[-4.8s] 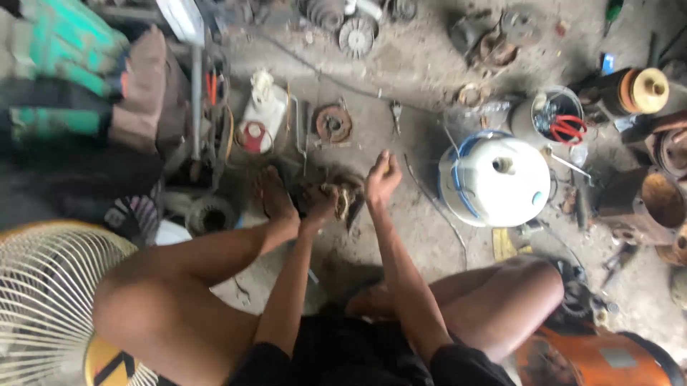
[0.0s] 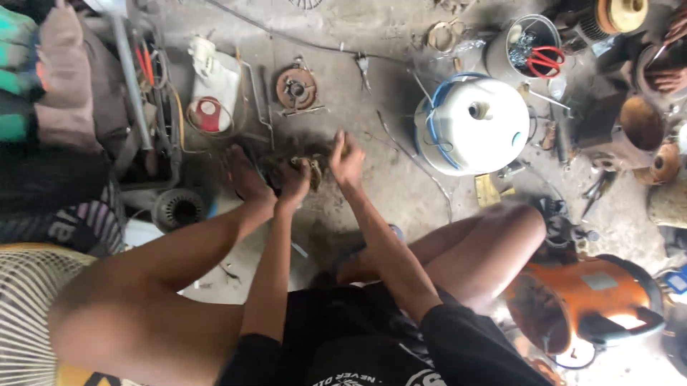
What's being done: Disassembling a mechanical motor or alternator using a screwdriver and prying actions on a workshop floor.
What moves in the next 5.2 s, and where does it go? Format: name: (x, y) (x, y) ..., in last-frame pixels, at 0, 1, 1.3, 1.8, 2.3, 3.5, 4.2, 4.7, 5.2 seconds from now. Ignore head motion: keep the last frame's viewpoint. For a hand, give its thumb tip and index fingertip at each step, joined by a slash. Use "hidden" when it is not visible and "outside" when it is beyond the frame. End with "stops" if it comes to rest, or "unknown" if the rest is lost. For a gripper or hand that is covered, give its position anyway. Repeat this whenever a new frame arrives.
wire brush with yellow handle: (335, 172) (340, 166) (352, 153) (337, 172) (337, 183) (362, 145) (336, 151) (349, 153) (352, 197)
left hand: (304, 161)/(286, 160) (300, 154)/(285, 157) (305, 150)/(296, 157) (301, 155)/(289, 156) (300, 156)/(288, 163) (288, 173)/(283, 167) (289, 157)/(282, 164) (295, 153)/(279, 156) (303, 154)/(281, 157)
right hand: (349, 131)/(343, 137) (366, 108)/(351, 118) (387, 102)/(380, 100) (372, 111)/(356, 121) (366, 121)/(348, 133) (390, 89)/(376, 97) (367, 100)/(354, 108) (372, 112)/(356, 123) (373, 160)/(363, 173)

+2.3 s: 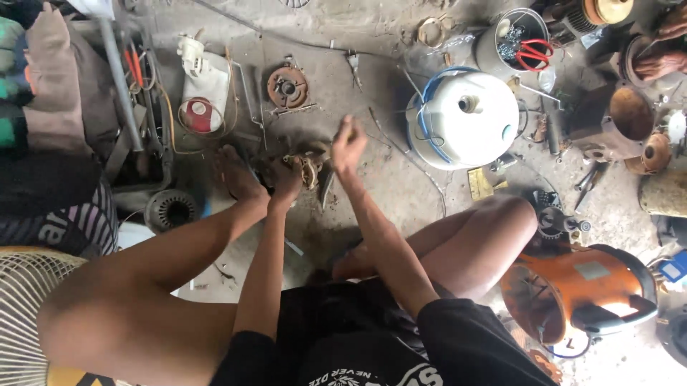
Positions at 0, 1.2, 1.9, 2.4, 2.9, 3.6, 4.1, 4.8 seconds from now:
rusty metal motor assembly: (301, 170) (301, 170) (291, 157) (297, 163) (300, 166) (300, 159) (301, 170) (266, 158)
wire brush with yellow handle: (330, 175) (353, 136) (327, 143) (340, 144) (346, 189) (375, 190) (348, 199) (347, 194)
left hand: (293, 151)/(282, 159) (283, 169)/(278, 163) (283, 152)/(277, 160) (288, 148)/(272, 152) (296, 149)/(275, 153) (310, 158)/(302, 150) (294, 166)/(291, 153) (252, 150)/(252, 132)
right hand: (356, 112)/(339, 125) (378, 78)/(365, 88) (356, 91)/(344, 100) (361, 103)/(346, 115) (366, 152)/(356, 166) (430, 192)/(418, 189) (386, 191)/(389, 190) (379, 189)/(386, 187)

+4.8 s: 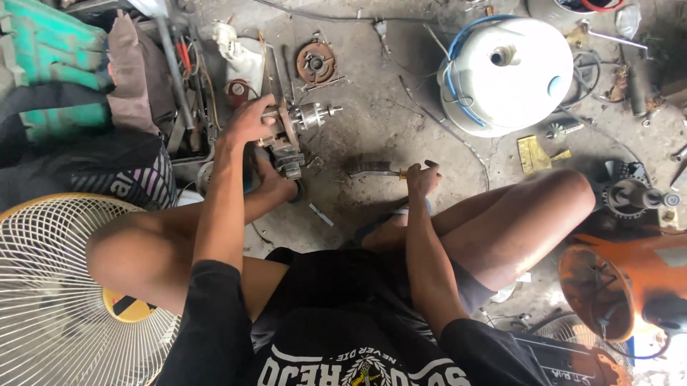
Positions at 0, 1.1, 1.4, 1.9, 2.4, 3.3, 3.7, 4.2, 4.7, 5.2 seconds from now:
rusty metal motor assembly: (288, 129) (285, 125) (298, 119) (336, 133) (328, 136) (326, 121) (325, 115) (327, 121) (327, 128) (319, 129)
wire brush with yellow handle: (384, 173) (375, 168) (362, 174) (394, 160) (381, 164) (356, 154) (363, 144) (359, 159) (363, 167) (376, 144)
left hand: (274, 120)/(275, 105) (271, 113)/(268, 98) (290, 108)/(290, 96) (337, 135)/(335, 125) (342, 133)/(334, 122) (338, 115)/(324, 106) (338, 114)/(325, 104) (338, 114)/(326, 109) (337, 118)/(326, 112) (279, 100)/(286, 103)
right hand: (418, 166)/(426, 164) (398, 163)/(406, 169) (379, 184)/(393, 186) (388, 180)/(406, 188) (393, 186)/(390, 194) (367, 175)/(372, 196) (374, 178)/(371, 178) (375, 195)/(371, 186) (376, 188)/(378, 205) (379, 182)/(384, 172)

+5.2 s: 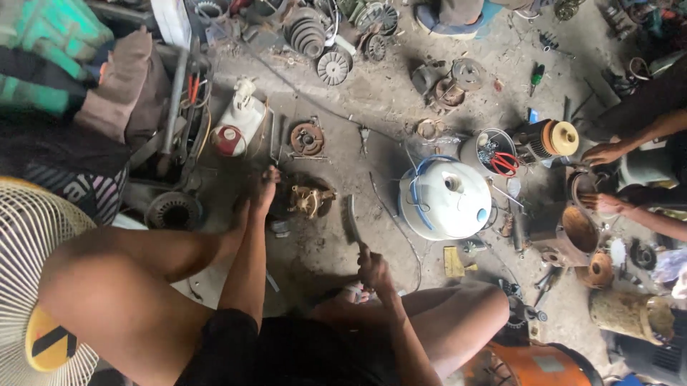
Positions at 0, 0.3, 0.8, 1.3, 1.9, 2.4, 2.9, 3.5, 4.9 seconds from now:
wire brush with yellow handle: (355, 227) (334, 193) (330, 187) (332, 191) (332, 192) (325, 177) (327, 171) (325, 216) (324, 184)
left hand: (280, 166)/(281, 170) (299, 187)/(291, 178) (304, 188)/(297, 176) (300, 190)/(304, 177) (300, 197)/(301, 186) (302, 187)/(300, 180) (301, 182)/(298, 183) (300, 190)/(291, 195) (300, 181)/(300, 185)
right hand: (351, 261)/(358, 253) (340, 213)/(343, 226) (335, 222)/(337, 219) (333, 222)/(342, 216) (330, 222)/(343, 216) (326, 196)/(344, 185) (324, 196)/(332, 202) (331, 235)/(335, 245) (325, 193)/(325, 182)

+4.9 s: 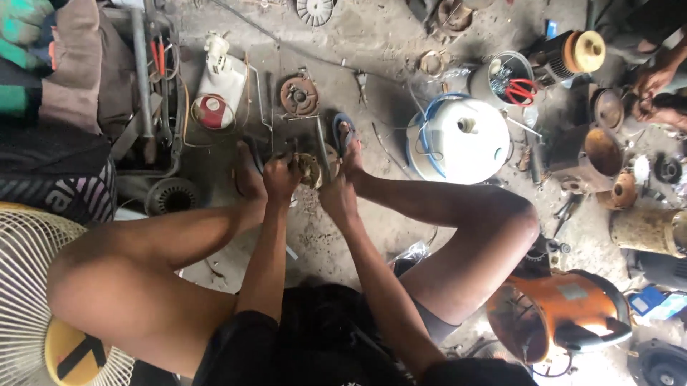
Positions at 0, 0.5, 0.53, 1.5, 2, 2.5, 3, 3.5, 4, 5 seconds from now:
rusty metal motor assembly: (305, 169) (300, 152) (298, 151) (320, 168) (319, 161) (328, 150) (329, 147) (318, 145) (305, 133) (307, 149)
wire brush with yellow handle: (323, 152) (312, 116) (311, 114) (485, 156) (397, 164) (373, 171) (381, 172) (355, 126) (328, 132) (304, 122)
left hand: (294, 148)/(294, 152) (300, 152)/(298, 147) (299, 148)/(297, 150) (305, 150)/(304, 141) (320, 149)/(318, 145) (329, 147)/(322, 139) (336, 153)/(325, 136) (288, 128)/(279, 126) (277, 119)/(269, 120) (325, 152)/(278, 144)
right hand: (325, 162)/(323, 149) (313, 150)/(320, 152) (309, 156)/(320, 149) (552, 207)/(542, 206) (408, 173)/(414, 175) (383, 186)/(386, 189) (389, 191)/(388, 194) (367, 135)/(374, 143) (349, 138)/(363, 142) (331, 141)/(341, 131)

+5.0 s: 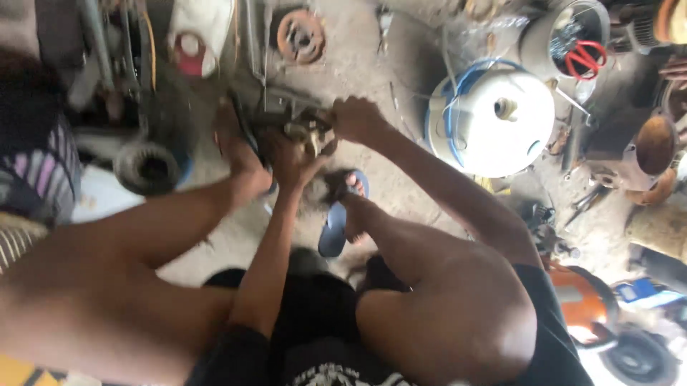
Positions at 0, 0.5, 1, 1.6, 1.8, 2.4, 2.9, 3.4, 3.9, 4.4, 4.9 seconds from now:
rusty metal motor assembly: (304, 137) (304, 141) (311, 162) (296, 149) (296, 145) (301, 153) (326, 152) (336, 145) (355, 174) (348, 192) (350, 175)
wire brush with yellow handle: (304, 101) (343, 110) (343, 131) (330, 129) (290, 114) (305, 121) (380, 156) (433, 222) (457, 220) (418, 236) (397, 197)
left hand: (325, 144)/(269, 127) (329, 161)/(272, 130) (336, 175)/(285, 143) (331, 153)/(275, 134) (331, 153)/(276, 130) (331, 164)/(307, 160) (345, 169)/(354, 163) (360, 168)/(355, 153) (364, 212)/(377, 203) (356, 212)/(360, 178) (358, 197)/(364, 174)
right hand: (335, 130)/(349, 116) (373, 117)/(391, 113) (369, 135)/(384, 133) (354, 132)/(380, 137) (321, 127)/(345, 133) (332, 128)/(353, 130) (392, 170)/(396, 184) (448, 245)/(436, 249) (457, 251)/(443, 256) (428, 262)/(428, 249) (398, 225)/(395, 210)

